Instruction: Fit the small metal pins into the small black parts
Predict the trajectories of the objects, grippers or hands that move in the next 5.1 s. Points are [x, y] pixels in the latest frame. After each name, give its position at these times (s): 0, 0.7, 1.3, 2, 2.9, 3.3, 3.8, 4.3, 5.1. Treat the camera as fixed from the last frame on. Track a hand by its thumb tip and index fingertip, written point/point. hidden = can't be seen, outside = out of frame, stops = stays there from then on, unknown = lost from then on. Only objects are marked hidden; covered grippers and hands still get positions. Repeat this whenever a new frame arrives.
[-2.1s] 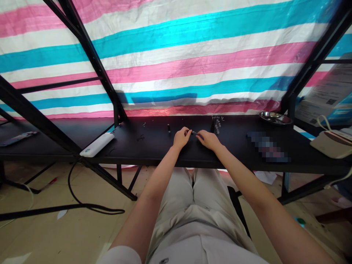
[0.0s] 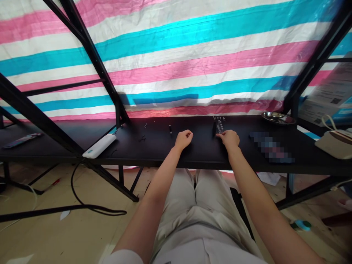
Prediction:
small black cylindrical part: [171, 130] [171, 130] [170, 131] [194, 136] [181, 132] [192, 133] [194, 133] [213, 133] hidden
small metal pin: hidden hidden hidden [197, 136] [195, 137] [197, 136] [204, 133] [220, 133] hidden
left hand: [192, 134]/[192, 137] [176, 129]/[164, 122] [173, 129]/[169, 127] [196, 136]/[194, 135] [183, 128]/[181, 128] [194, 135]/[193, 133] [196, 135]/[195, 133] [214, 137]/[213, 135] [217, 140]/[211, 136]
right hand: [217, 135]/[221, 135] [220, 125]/[227, 128] [221, 125]/[226, 128] [198, 140]/[199, 138] [199, 140]/[199, 140] [200, 139]/[199, 138] [203, 138]/[204, 139] [222, 135]/[223, 137] [221, 137]/[224, 138]

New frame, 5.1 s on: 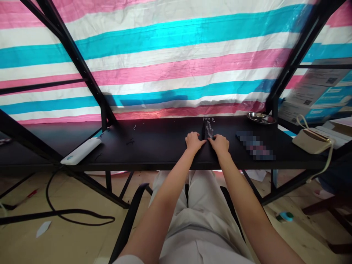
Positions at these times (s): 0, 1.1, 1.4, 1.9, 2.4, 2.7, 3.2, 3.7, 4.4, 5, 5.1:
small black cylindrical part: hidden [201, 132] [202, 132] [202, 133] [203, 133] [199, 133] [156, 129] [155, 131] [154, 131] [156, 133] [157, 134]
left hand: [206, 141]/[200, 137] [202, 133]/[201, 133] [201, 132]/[201, 131] [203, 133]/[204, 134] [205, 136]/[204, 136] [200, 136]/[198, 137] [159, 133]/[158, 133] [157, 135]/[156, 135] [157, 130]/[150, 125] [156, 131]/[157, 125] [157, 132]/[158, 125]
right hand: [210, 138]/[213, 138] [208, 139]/[209, 139] [206, 139]/[206, 140] [203, 138]/[204, 139] [204, 138]/[205, 140] [199, 139]/[199, 139] [196, 140]/[195, 141] [197, 140]/[196, 141] [207, 136]/[207, 139] [210, 139]/[213, 137] [209, 138]/[213, 137]

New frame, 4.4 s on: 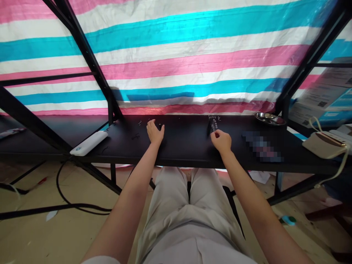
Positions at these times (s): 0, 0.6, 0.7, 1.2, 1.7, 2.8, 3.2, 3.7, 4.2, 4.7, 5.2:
small black cylindrical part: [159, 127] [162, 129] [162, 130] [163, 133] stops
small black cylindrical part: hidden hidden hidden hidden [208, 130] [187, 129] [185, 129] [186, 130] [187, 131] [189, 134] [192, 135]
left hand: [162, 126]/[156, 120] [162, 127]/[162, 120] [163, 127]/[164, 120] [182, 136]/[186, 135] [205, 138]/[208, 127] [185, 129]/[184, 128] [183, 129]/[183, 127] [184, 129]/[185, 126] [186, 131]/[187, 129] [188, 136]/[189, 134] [191, 139]/[192, 137]
right hand: [213, 134]/[213, 137] [216, 137]/[218, 135] [215, 136]/[218, 135] [213, 135]/[216, 134] [213, 134]/[215, 134] [196, 138]/[196, 138] [191, 136]/[192, 136] stops

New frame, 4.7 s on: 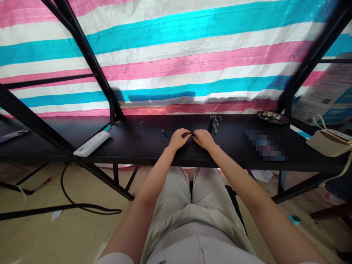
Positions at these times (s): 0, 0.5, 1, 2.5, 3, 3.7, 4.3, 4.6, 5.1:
small black cylindrical part: [190, 133] [194, 135] [195, 134] [191, 132] [175, 128] [171, 128] stops
left hand: [190, 135]/[190, 134] [193, 138]/[194, 136] [159, 136]/[166, 134] [170, 132]/[168, 132] [169, 132]/[168, 132] [168, 132]/[166, 129] [168, 133]/[166, 126] [162, 128]/[159, 121] [183, 130]/[187, 123]
right hand: [194, 137]/[195, 137] [194, 137]/[194, 136] [193, 134]/[194, 135] [191, 136]/[190, 134] [175, 132]/[175, 132] [172, 133]/[173, 131] [179, 136]/[179, 132] [195, 129]/[196, 133] [219, 131]/[222, 127]

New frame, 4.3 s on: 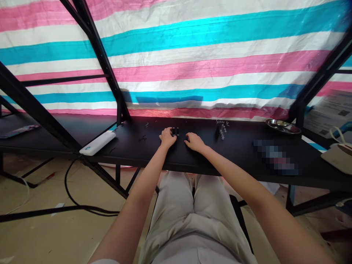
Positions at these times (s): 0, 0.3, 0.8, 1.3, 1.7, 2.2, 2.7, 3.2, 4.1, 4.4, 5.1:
small black cylindrical part: hidden hidden hidden hidden [217, 134] [199, 135] [201, 136] [203, 138] [203, 139] [203, 139] [195, 128]
left hand: [175, 136]/[173, 129] [168, 131]/[166, 124] [191, 135]/[195, 128] [217, 140]/[220, 130] [214, 136]/[214, 136] [197, 135]/[197, 134] [197, 135]/[198, 134] [203, 139]/[202, 137] [204, 141]/[203, 139] [204, 142]/[204, 140] [196, 128]/[196, 127]
right hand: [185, 141]/[186, 137] [203, 135]/[204, 139] [227, 138]/[231, 134] [221, 139]/[225, 138] [222, 138]/[225, 138] [221, 139]/[222, 140] [208, 141]/[208, 141] [209, 141]/[209, 140] [207, 141]/[208, 142] [207, 142]/[208, 143] [204, 143]/[204, 141]

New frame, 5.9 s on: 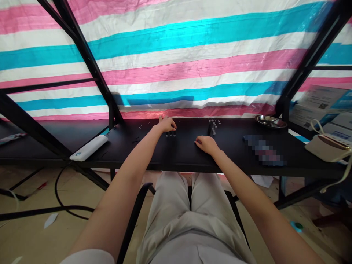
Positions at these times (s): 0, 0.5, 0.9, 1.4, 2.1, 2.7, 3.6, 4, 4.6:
small black cylindrical part: hidden hidden hidden hidden hidden [209, 129] [196, 137] stops
left hand: [175, 130]/[175, 129] [175, 129]/[174, 129] [174, 130]/[174, 129] [175, 130]/[175, 127] [204, 136]/[209, 123] [207, 133]/[208, 132] [195, 137]/[195, 135] stops
right hand: [196, 142]/[197, 142] [196, 142]/[197, 143] [196, 142]/[197, 143] [196, 142]/[197, 142] [213, 136]/[217, 135] [212, 134]/[216, 134] [211, 136]/[212, 136] [204, 138]/[205, 137] [205, 138]/[205, 137]

